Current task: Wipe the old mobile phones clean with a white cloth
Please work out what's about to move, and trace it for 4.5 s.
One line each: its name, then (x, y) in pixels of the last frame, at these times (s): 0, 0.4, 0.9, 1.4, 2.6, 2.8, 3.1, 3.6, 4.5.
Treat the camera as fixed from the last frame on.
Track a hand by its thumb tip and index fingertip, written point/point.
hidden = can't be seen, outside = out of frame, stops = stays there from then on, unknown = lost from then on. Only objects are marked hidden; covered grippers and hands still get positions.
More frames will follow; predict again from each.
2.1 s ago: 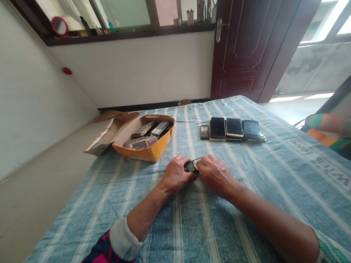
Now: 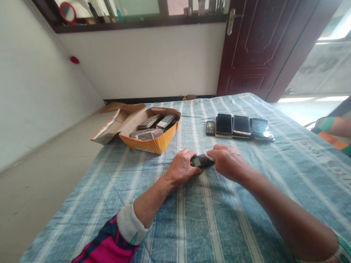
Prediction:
white cloth: (209, 155) (209, 155) (207, 155) (202, 161) (203, 162) (209, 156) (207, 158) (206, 159) (210, 157)
right hand: (215, 157)/(212, 162) (213, 158)/(211, 161) (215, 160)/(211, 165) (208, 167)/(206, 170) (212, 165)/(210, 172) (212, 156)/(210, 158) (213, 164)/(211, 168) (214, 162)/(211, 168) (217, 161)/(214, 165)

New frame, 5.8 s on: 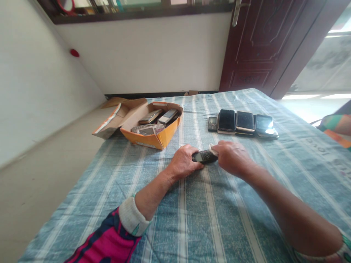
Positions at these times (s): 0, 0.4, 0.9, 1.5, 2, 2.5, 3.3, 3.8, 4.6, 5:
black keypad phone: (203, 156) (202, 156) (199, 156) (200, 157) (192, 157) (193, 158) (193, 158) (192, 157) (201, 157) (198, 156)
white cloth: (213, 150) (211, 154) (204, 156) (209, 150) (194, 155) (198, 158) (200, 157) (197, 158) (211, 151) (202, 156)
left hand: (202, 166)/(201, 158) (201, 166)/(200, 158) (201, 165)/(200, 157) (196, 167)/(195, 158) stops
right hand: (217, 151)/(215, 157) (217, 160)/(215, 164) (210, 163)/(207, 166) (214, 153)/(210, 154) (198, 158)/(198, 162) (201, 162)/(203, 167) (202, 159)/(202, 162) (200, 163)/(201, 166) (215, 153)/(213, 157) (204, 163)/(204, 168)

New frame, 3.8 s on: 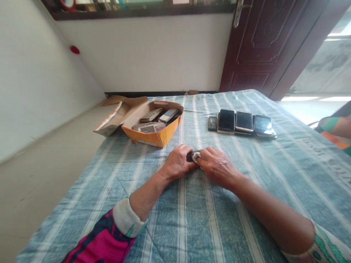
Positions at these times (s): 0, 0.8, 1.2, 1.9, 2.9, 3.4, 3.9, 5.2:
black keypad phone: (191, 156) (200, 155) (198, 155) (200, 155) (200, 155) (200, 155) (195, 154) hidden
white cloth: (196, 156) (211, 150) (202, 154) (210, 149) (219, 154) (218, 156) (217, 159) (202, 163)
left hand: (196, 163)/(193, 158) (197, 165)/(194, 158) (195, 163)/(193, 157) (196, 164)/(194, 158) (196, 165)/(193, 157) (196, 164)/(194, 157) (199, 157)/(195, 149) (198, 155)/(198, 150)
right hand: (199, 161)/(200, 164) (214, 152)/(212, 155) (203, 162)/(203, 166) (214, 151)/(212, 155) (215, 147)/(211, 148) unknown

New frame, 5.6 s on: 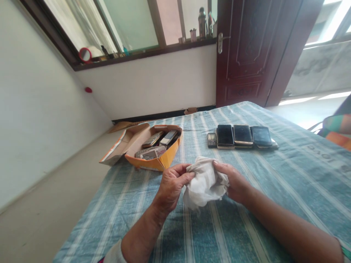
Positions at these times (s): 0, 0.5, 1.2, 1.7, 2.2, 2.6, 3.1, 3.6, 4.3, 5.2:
white cloth: (205, 182) (203, 183) (204, 184) (205, 177) (208, 169) (207, 170) (203, 185) (204, 183) (205, 185) (209, 181)
left hand: (198, 174)/(198, 168) (193, 170)/(192, 170) (196, 173)/(196, 167) (198, 182)/(190, 160) (198, 180)/(197, 183) (195, 172)/(193, 169) (200, 175)/(200, 171) (202, 174)/(199, 171) (200, 172)/(198, 174) (207, 174)/(212, 179)
right hand: (211, 162)/(204, 169) (211, 165)/(203, 167) (212, 172)/(210, 171) (212, 166)/(213, 166) (218, 160)/(216, 158) (213, 162)/(212, 162) (203, 178)/(199, 169) (203, 175)/(206, 175) (208, 191)/(208, 186) (206, 185)/(205, 181)

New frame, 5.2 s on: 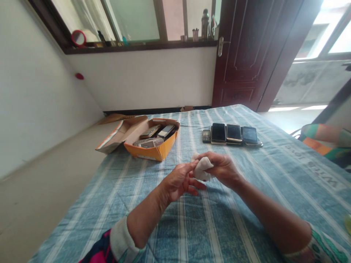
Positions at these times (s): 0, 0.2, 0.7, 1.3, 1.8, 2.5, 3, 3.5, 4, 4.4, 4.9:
white cloth: (202, 167) (201, 166) (197, 164) (200, 167) (203, 160) (204, 165) (205, 161) (202, 162) (203, 161) (202, 158) (202, 164)
left hand: (201, 161)/(204, 167) (201, 164)/(200, 165) (200, 167)/(196, 162) (197, 161)/(194, 161) (198, 175)/(194, 162) (194, 175)/(191, 170) stops
right hand: (199, 169)/(199, 166) (200, 171)/(201, 171) (199, 163)/(198, 154) (201, 170)/(197, 166) (209, 161)/(205, 168) (209, 164)/(206, 169) (211, 160)/(208, 166) (204, 164)/(203, 170) (206, 162)/(204, 167) (204, 159)/(204, 165) (204, 165)/(204, 171)

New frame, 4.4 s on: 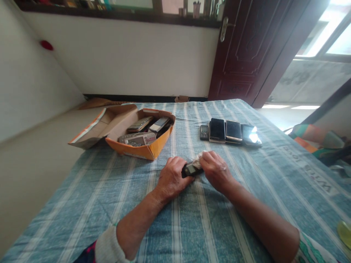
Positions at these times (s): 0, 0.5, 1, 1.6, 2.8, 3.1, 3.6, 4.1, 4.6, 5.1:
black keypad phone: (194, 168) (191, 168) (186, 169) (193, 160) (192, 164) (193, 164) (193, 143) (200, 127) stops
white cloth: (200, 159) (200, 166) (193, 165) (211, 151) (203, 153) (211, 148) (216, 147) stops
left hand: (192, 176)/(188, 170) (191, 175)/(188, 170) (191, 175)/(188, 169) (190, 165)/(189, 170) (192, 172)/(188, 162) (191, 174)/(188, 165) (193, 150)/(188, 148) (202, 132)/(194, 133) (207, 134)/(197, 134) (206, 134)/(198, 135)
right hand: (202, 161)/(202, 167) (202, 168)/(202, 174) (196, 167)/(197, 172) (215, 153)/(208, 152) (208, 154)/(201, 157) (217, 151)/(209, 151) (219, 147)/(214, 147) stops

